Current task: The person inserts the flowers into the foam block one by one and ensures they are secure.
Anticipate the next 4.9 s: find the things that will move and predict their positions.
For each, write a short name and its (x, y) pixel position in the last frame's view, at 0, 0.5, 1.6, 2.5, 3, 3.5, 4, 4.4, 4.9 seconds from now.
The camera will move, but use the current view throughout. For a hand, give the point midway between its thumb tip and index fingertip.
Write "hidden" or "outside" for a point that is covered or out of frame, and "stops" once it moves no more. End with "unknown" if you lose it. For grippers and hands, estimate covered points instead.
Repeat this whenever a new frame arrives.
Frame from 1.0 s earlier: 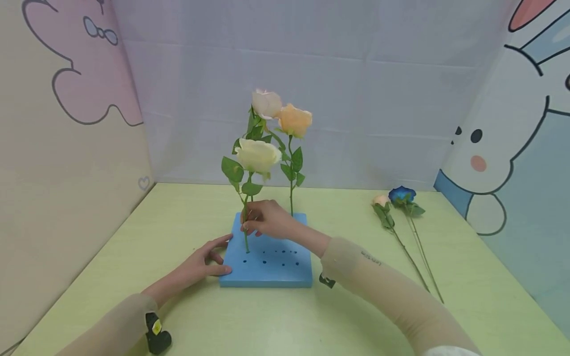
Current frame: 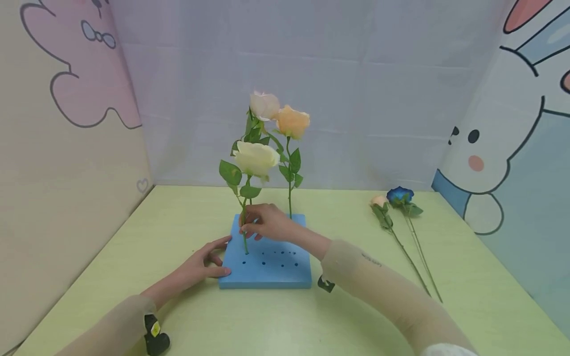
right hand: (240, 229) (240, 230) (285, 217) (372, 213) (392, 226) (398, 242) (399, 248) (396, 248) (390, 248)

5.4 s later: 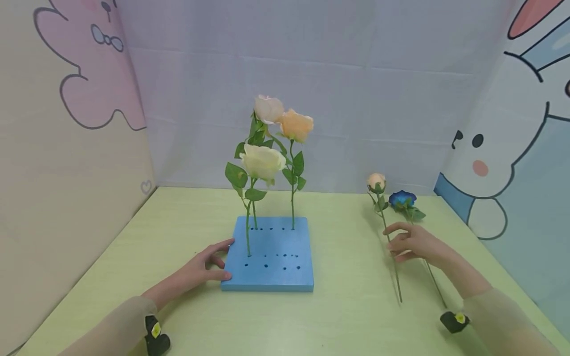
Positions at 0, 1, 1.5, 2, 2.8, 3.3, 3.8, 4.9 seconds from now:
peach rose with dark leaves: (382, 212) (360, 181) (340, 174) (318, 172) (294, 176) (284, 177) (279, 178) (278, 180)
right hand: (384, 240) (355, 216) (336, 211) (313, 208) (286, 205) (276, 207) (270, 210) (270, 213)

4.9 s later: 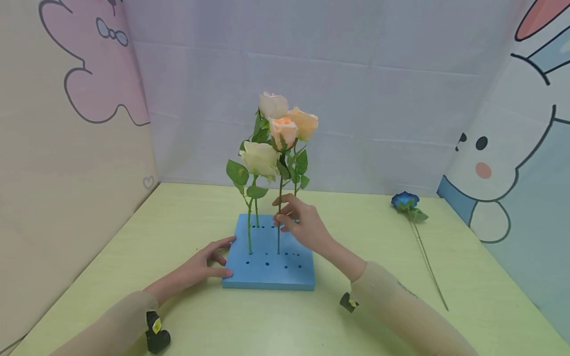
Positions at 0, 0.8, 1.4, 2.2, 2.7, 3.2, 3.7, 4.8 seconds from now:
peach rose with dark leaves: (281, 179) (280, 184) (282, 189) stops
right hand: (273, 212) (273, 219) (274, 225) (275, 225) (277, 219) (290, 218) (322, 211) (392, 213)

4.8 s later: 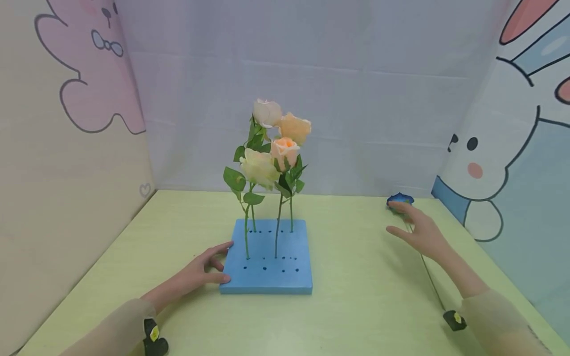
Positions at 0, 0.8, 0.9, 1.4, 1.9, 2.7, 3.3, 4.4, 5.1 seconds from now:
blue rose: (407, 220) (407, 220) (407, 220) (407, 220) (407, 220) (410, 226) (408, 225) (390, 196) (347, 175)
right hand: (387, 214) (409, 229) (409, 230) (413, 238) (415, 243) (412, 244) (414, 245) (387, 220) (339, 204)

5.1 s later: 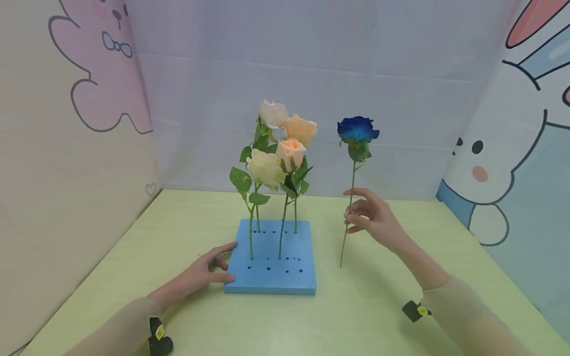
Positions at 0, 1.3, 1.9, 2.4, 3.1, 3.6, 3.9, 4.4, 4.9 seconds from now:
blue rose: (354, 176) (308, 178) (304, 179) (302, 183) stops
right hand: (344, 206) (298, 206) (296, 208) (293, 213) (294, 221) stops

